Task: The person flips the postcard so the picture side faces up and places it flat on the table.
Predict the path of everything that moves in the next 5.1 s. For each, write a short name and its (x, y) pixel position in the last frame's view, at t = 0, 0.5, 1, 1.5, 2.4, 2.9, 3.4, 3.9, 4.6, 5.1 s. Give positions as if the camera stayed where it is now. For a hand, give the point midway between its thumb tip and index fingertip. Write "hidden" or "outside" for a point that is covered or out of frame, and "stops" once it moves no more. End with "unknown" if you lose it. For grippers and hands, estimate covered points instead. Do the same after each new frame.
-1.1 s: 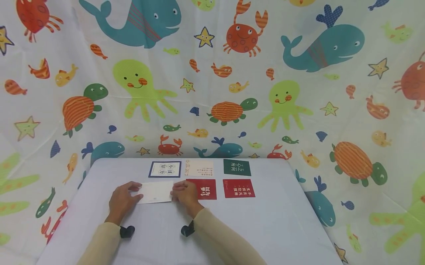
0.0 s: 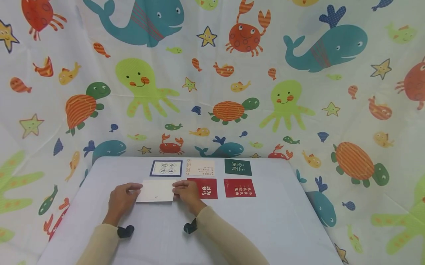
white postcard with dark text: (156, 191) (156, 188) (158, 184) (161, 184) (162, 185) (162, 184) (162, 185) (161, 187) stops
left hand: (134, 191) (132, 188) (135, 185) (137, 186) (141, 190) (142, 190) (141, 193) (140, 195) (138, 195) (144, 181)
right hand: (168, 188) (170, 187) (171, 186) (173, 186) (173, 190) (173, 191) (172, 193) (171, 195) (172, 196) (176, 190)

